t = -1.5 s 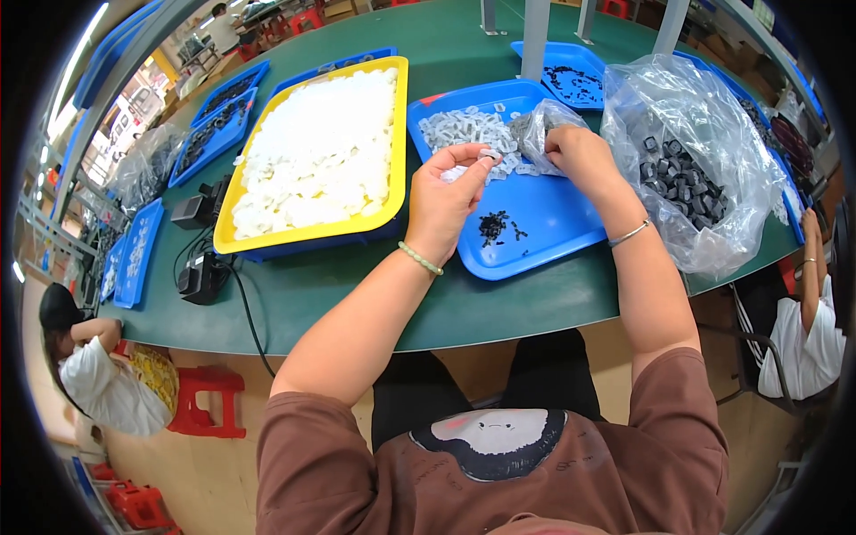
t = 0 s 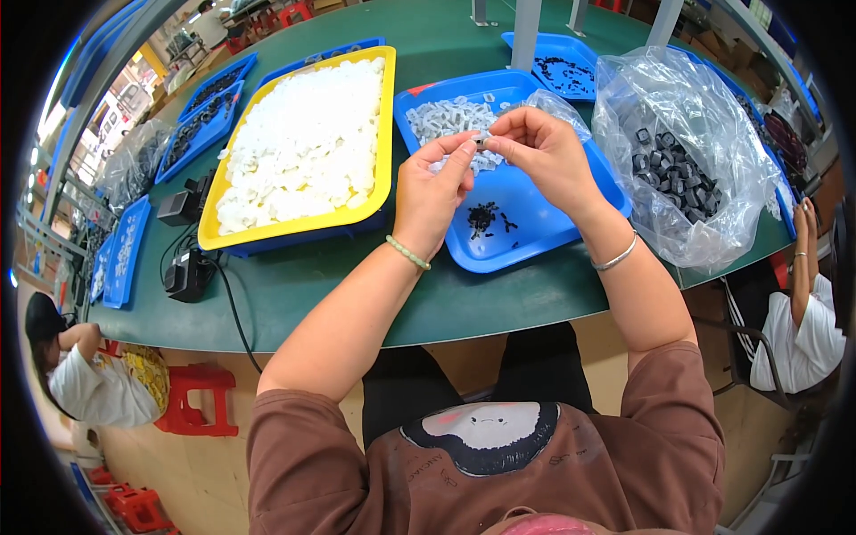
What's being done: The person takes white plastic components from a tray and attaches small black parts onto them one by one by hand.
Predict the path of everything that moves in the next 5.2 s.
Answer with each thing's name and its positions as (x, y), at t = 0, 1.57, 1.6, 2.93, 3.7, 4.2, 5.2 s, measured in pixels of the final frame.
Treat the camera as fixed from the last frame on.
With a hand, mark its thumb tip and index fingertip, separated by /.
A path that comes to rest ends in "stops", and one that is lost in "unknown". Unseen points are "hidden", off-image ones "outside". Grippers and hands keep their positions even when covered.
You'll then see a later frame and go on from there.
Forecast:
white plastic component: (481, 139) (460, 149) (459, 149) (471, 133) (479, 139) (480, 143) (490, 150)
left hand: (474, 146)/(478, 139) (462, 145)/(465, 141) (462, 146)/(465, 141) (465, 137)/(475, 131) (478, 151)/(475, 137) (479, 153)/(474, 145) (489, 159)/(488, 148)
right hand: (492, 143)/(493, 135) (515, 219)/(514, 212) (516, 219)/(515, 212) (499, 155)/(493, 149) (504, 136)/(496, 131) (502, 148)/(499, 140) (502, 152)/(508, 143)

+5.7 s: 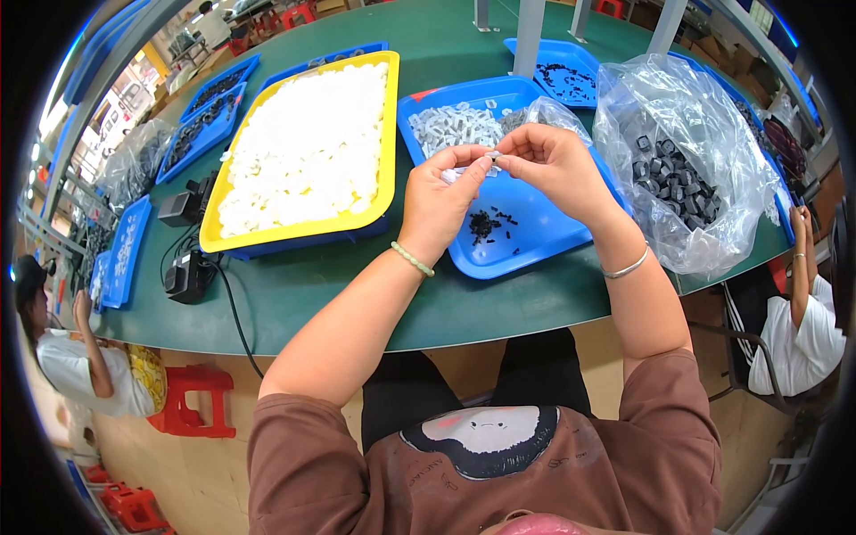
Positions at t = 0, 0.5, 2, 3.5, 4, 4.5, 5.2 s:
handful of white plastic components: (452, 175) (459, 177) (437, 170) (442, 172) (427, 167) (450, 180) (434, 183)
white plastic component: (494, 156) (493, 167) (472, 151) (488, 151) hidden hidden hidden
left hand: (492, 165)/(490, 159) (492, 170)/(493, 161) (473, 157)/(471, 144) (479, 153)/(487, 144) (459, 154)/(465, 140) (460, 159)/(471, 136) (431, 145)/(449, 125)
right hand: (502, 161)/(501, 154) (494, 175)/(505, 169) (508, 146)/(498, 138) (497, 153)/(500, 157) (506, 132)/(504, 130) (510, 213)/(509, 208) (493, 181)/(500, 171)

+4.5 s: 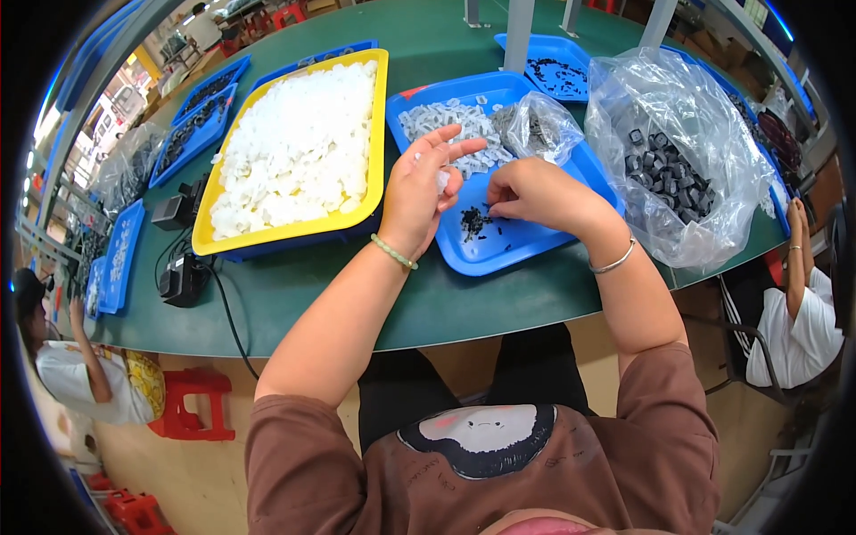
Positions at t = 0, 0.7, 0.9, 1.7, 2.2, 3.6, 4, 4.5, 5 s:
handful of white plastic components: (440, 179) (424, 183) (428, 185) (451, 183) (428, 163) (421, 161) stops
white plastic component: hidden hidden hidden (467, 140) (470, 135) (451, 137) (452, 140) (443, 134) (450, 136)
left hand: (449, 158)/(460, 134) (420, 145)/(438, 124) (416, 146)/(446, 126) (450, 145)/(471, 143) (460, 152)/(461, 134) (455, 142)/(454, 132) (455, 146)/(453, 138) (443, 141)/(442, 135) (452, 145)/(446, 137)
right hand: (501, 211)/(500, 206) (484, 179)/(490, 169) (455, 194)/(444, 168) (480, 150)/(472, 134) (489, 148)/(478, 134) (497, 193)/(491, 188) (485, 206)/(489, 203) (492, 190)/(486, 184) (479, 194)/(477, 194)

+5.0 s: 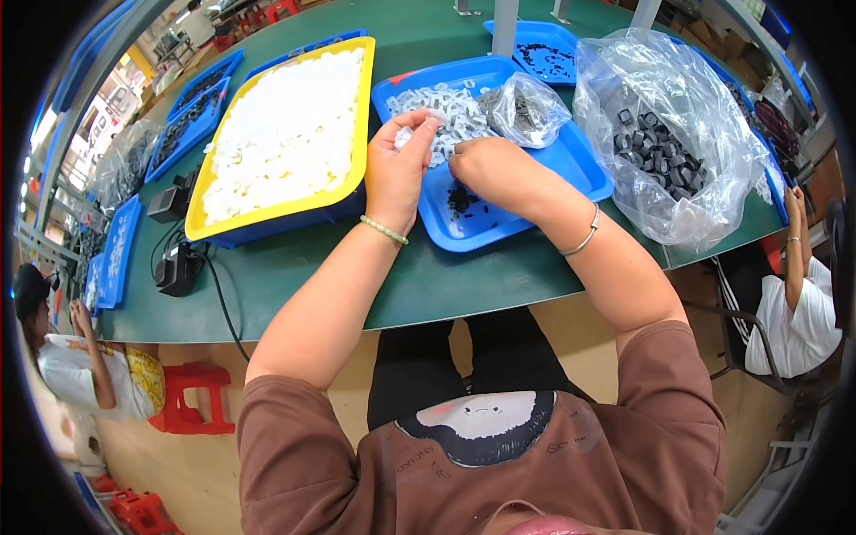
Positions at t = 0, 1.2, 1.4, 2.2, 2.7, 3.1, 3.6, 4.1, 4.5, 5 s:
handful of white plastic components: (403, 136) (412, 142) (410, 142) (421, 148) (417, 141) (414, 143) (412, 140) (410, 140) (412, 141) (401, 140)
white plastic component: (435, 115) (448, 116) (446, 116) (459, 125) (450, 121) (449, 125) (446, 122) (443, 121) (448, 123) (432, 117)
small black part: hidden hidden hidden (460, 129) (453, 127) (451, 130) (448, 126) (446, 124) (449, 127) (434, 120)
left hand: (436, 123)/(431, 116) (447, 125)/(447, 122) (447, 127)/(446, 122) (454, 137)/(456, 130) (452, 129)/(452, 124) (450, 133)/(449, 123) (448, 131)/(445, 120) (446, 128)/(443, 118) (446, 130)/(443, 120) (436, 123)/(430, 113)
right hand: (466, 173)/(465, 173) (460, 119)/(462, 116) (456, 121)/(462, 120) (466, 131)/(472, 129) (536, 97)/(535, 90) (530, 130)/(528, 127) (533, 99)/(537, 100) (480, 115)/(471, 116) (458, 131)/(461, 122) (484, 198)/(476, 189)

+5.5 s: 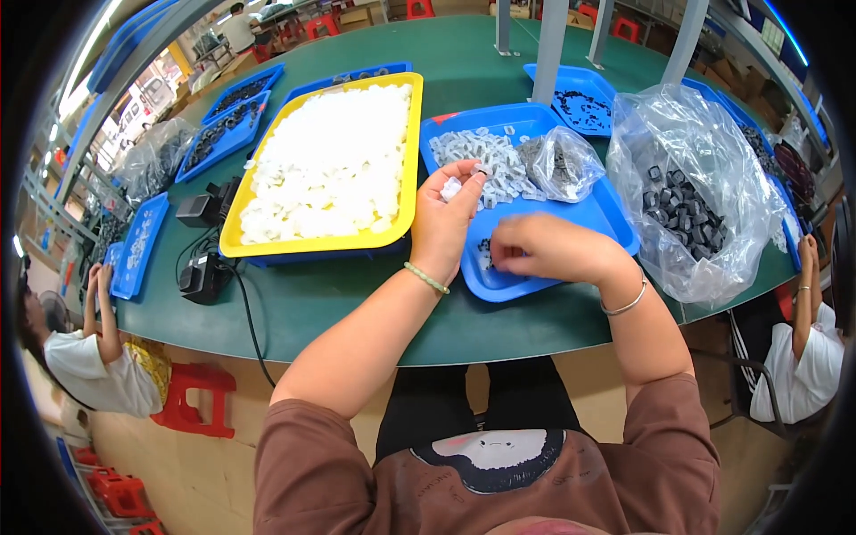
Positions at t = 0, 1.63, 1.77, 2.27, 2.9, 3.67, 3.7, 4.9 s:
handful of white plastic components: (451, 189) (453, 186) (454, 185) (457, 187) (452, 190) (473, 200) (473, 201) (458, 191)
white plastic component: hidden hidden hidden hidden hidden (484, 177) (484, 178) (501, 171)
left hand: (483, 176)/(480, 166) (489, 177)/(484, 165) (490, 176)/(485, 165) (489, 175)/(495, 169) (455, 165)/(470, 158) (476, 166)/(490, 163) (478, 166)/(492, 163) (494, 178)/(497, 176)
right hand: (506, 268)/(502, 261) (503, 181)/(507, 175) (504, 177)/(510, 171) (508, 172)/(505, 165) (535, 224)/(531, 218) (525, 245)/(522, 240) (524, 246)/(520, 241) (512, 181)/(515, 168)

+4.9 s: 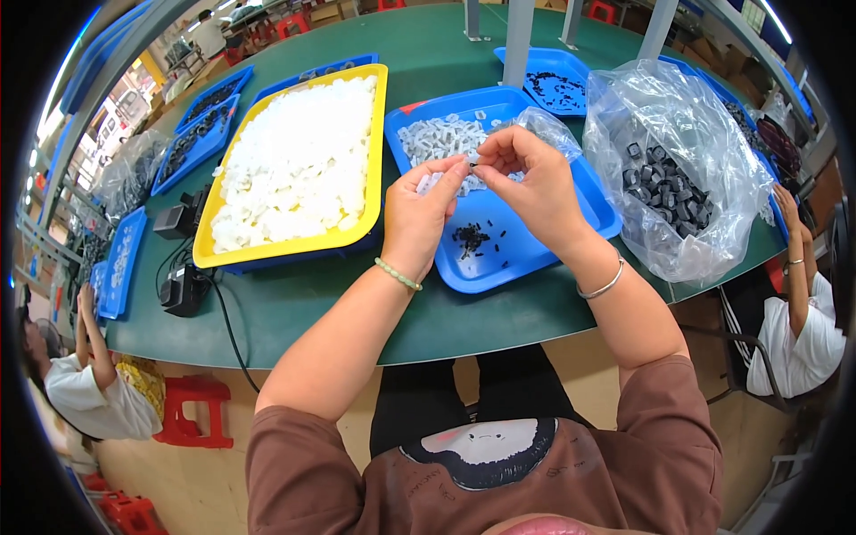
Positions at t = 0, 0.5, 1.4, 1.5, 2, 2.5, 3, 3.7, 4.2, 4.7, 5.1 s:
handful of white plastic components: (428, 183) (432, 183) (436, 185) (436, 186) (424, 180) (422, 181) (427, 203) (423, 182) (423, 182) (421, 183) (409, 180)
white plastic component: (471, 159) (472, 162) (469, 174) (469, 175) (461, 163) (459, 163) (435, 151) (458, 159) (459, 159) (454, 159) (439, 153)
small black part: (472, 166) hidden hidden hidden (463, 168) (460, 167) (436, 153) (461, 163) (460, 161) (454, 161) (441, 155)
left hand: (463, 166)/(467, 164) (466, 169)/(468, 167) (469, 176)/(470, 171) (468, 177)/(469, 171) (455, 163)/(460, 160) (460, 170)/(459, 160) (428, 155)/(435, 152) (461, 168)/(461, 161) (460, 168)/(458, 158) (458, 165)/(454, 158) (442, 158)/(437, 151)
right hand: (482, 169)/(485, 155) (482, 166)/(480, 156) (471, 177)/(478, 176) (468, 183)/(479, 180) (522, 146)/(525, 142) (536, 160)/(535, 157) (541, 165)/(539, 164) (529, 146)/(530, 143) (480, 168)/(468, 157) (472, 166)/(468, 166) (471, 234)/(463, 228)

